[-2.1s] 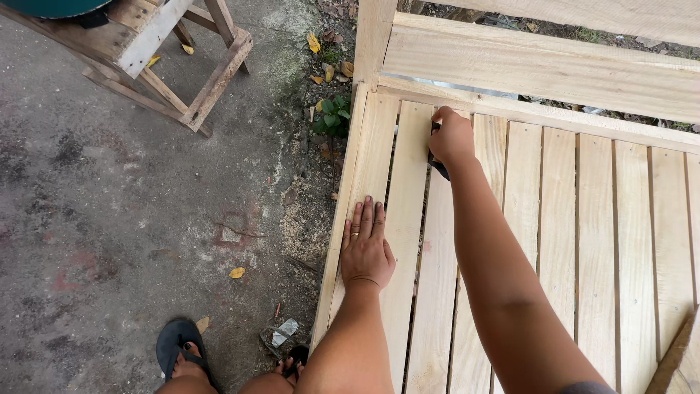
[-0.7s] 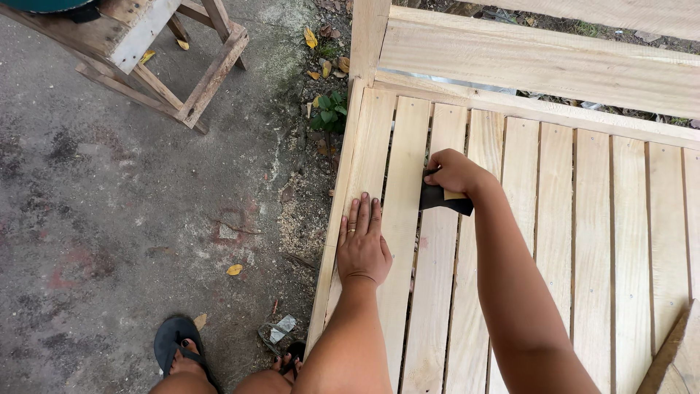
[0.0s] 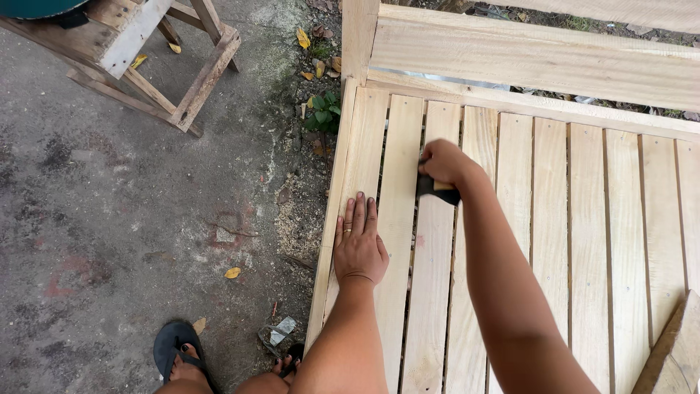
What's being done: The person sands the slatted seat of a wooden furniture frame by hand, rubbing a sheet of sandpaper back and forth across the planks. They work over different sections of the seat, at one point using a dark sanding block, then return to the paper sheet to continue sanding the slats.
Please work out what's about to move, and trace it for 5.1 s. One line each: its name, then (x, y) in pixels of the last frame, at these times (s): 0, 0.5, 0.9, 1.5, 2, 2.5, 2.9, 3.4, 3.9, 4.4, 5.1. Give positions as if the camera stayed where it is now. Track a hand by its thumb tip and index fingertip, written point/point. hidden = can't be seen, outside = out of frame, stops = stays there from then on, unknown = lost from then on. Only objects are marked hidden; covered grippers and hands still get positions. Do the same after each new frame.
sandpaper sheet, black with tan backing: (436, 186) (437, 230) (422, 159) (506, 209) (438, 134) (437, 266) (441, 175) (461, 304) (473, 172) (466, 304) (465, 254)
left hand: (375, 234)/(370, 197) (374, 236)/(368, 200) (372, 235)/(366, 199) (371, 234)/(366, 198) (371, 236)/(365, 199) (372, 235)/(367, 199) (372, 232)/(368, 199) (416, 250)/(406, 218) (410, 251)/(404, 219) stops
right hand: (420, 166)/(422, 158) (418, 205)/(422, 198) (424, 128)/(426, 122) (503, 221)/(505, 211) (412, 130)/(422, 103) (411, 269)/(423, 237) (416, 174)/(427, 145) (434, 303)/(448, 269) (448, 169)/(455, 142) (441, 303)/(449, 272) (440, 253)/(451, 223)

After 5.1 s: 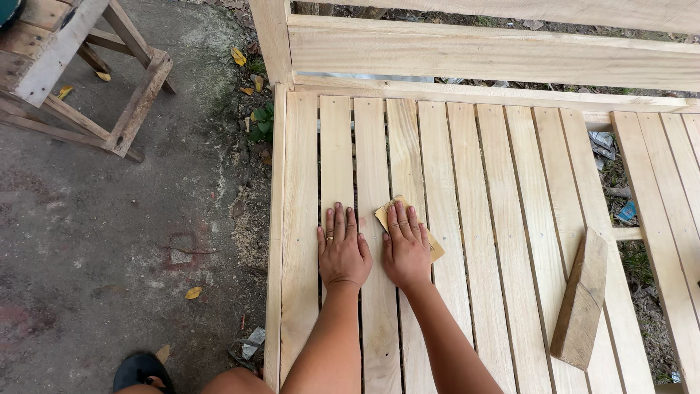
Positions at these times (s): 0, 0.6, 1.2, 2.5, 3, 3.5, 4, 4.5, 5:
sandpaper sheet, black with tan backing: (409, 231) (409, 231) (402, 143) (421, 293) (412, 160) (438, 244) (410, 188) (407, 180) (404, 182)
right hand: (387, 234)/(393, 205) (386, 236)/(393, 207) (378, 142)/(381, 118) (400, 296)/(406, 263) (390, 155)/(397, 129) (454, 236)/(443, 254) (412, 187)/(410, 201) (408, 201)/(416, 203) (401, 202)/(406, 205)

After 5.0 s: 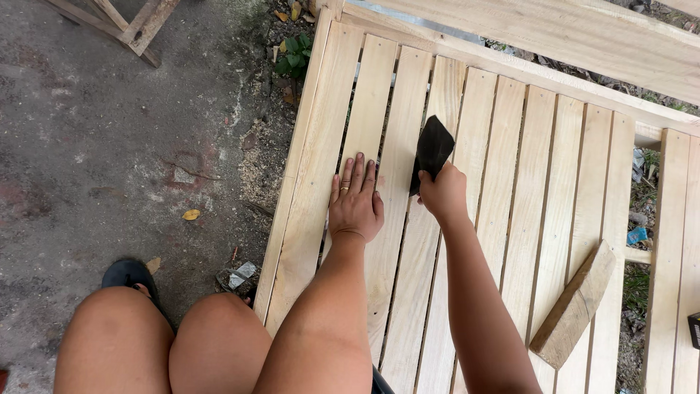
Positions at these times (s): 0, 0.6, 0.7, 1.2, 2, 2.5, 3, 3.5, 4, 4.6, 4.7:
sandpaper sheet, black with tan backing: (432, 152) (431, 141) (426, 139) (410, 152) (409, 135) (395, 156) (435, 162) (412, 160) (408, 165) (413, 176) (411, 154)
right hand: (424, 172)/(427, 177) (420, 165)/(421, 168) (418, 166)/(421, 170) (412, 166)/(419, 170) (415, 169)/(417, 167) (404, 173)/(408, 167) (430, 176)/(432, 178) (416, 179)/(414, 183) (414, 175)/(414, 185) stops

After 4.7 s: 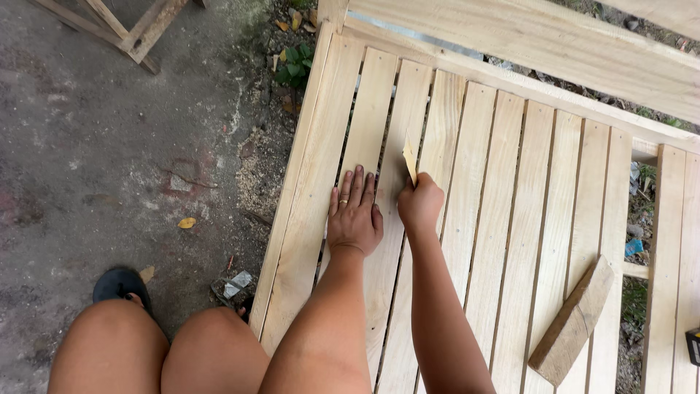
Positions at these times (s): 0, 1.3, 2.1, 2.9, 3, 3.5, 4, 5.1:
sandpaper sheet, black with tan backing: (410, 166) (411, 161) (411, 188) (400, 144) (408, 200) (432, 100) (396, 245) (428, 116)
left hand: (373, 208)/(369, 174) (371, 207)/(368, 173) (363, 204)/(363, 173) (370, 157)/(389, 138) (393, 203)/(406, 179) (442, 116)/(439, 84) (400, 258)/(400, 225) (438, 129)/(429, 98)
right hand: (409, 187)/(411, 198) (410, 173)/(411, 185) (471, 226)/(495, 210) (455, 221)/(478, 203) stops

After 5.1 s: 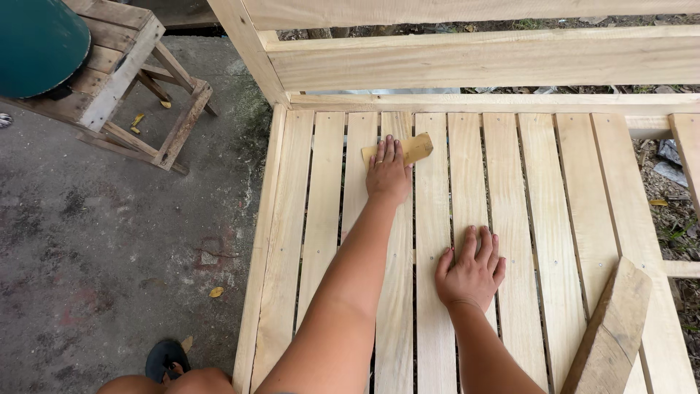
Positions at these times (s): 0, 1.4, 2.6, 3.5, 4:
sandpaper sheet, black with tan backing: (398, 152) (396, 262) (388, 155) (391, 145) (383, 266)
left hand: (411, 162)/(396, 137) (401, 282)/(396, 249) (399, 168)/(389, 144) (408, 153)/(400, 135) (390, 286)/(387, 259)
right hand: (449, 251)/(472, 228) (446, 243)/(456, 213) stops

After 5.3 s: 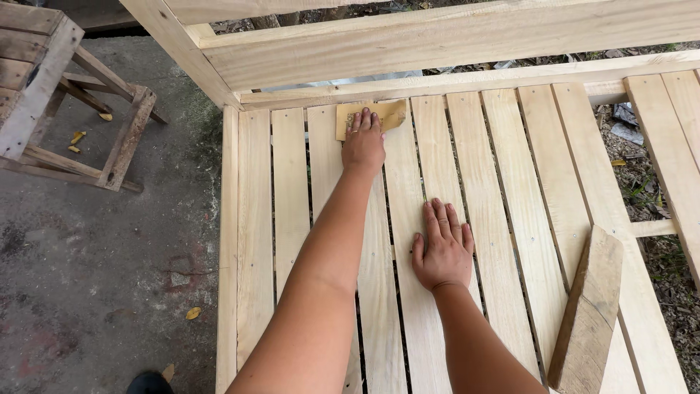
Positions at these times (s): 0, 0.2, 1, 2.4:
sandpaper sheet, black with tan backing: (370, 118) (393, 195) (414, 176) (432, 193)
left hand: (387, 128)/(378, 105) (401, 214)/(400, 190) (419, 198)/(421, 174) (435, 217)/(436, 196)
right hand: (421, 235)/(429, 202) (425, 235)/(439, 200) (442, 237)/(460, 204) (471, 248)/(480, 214)

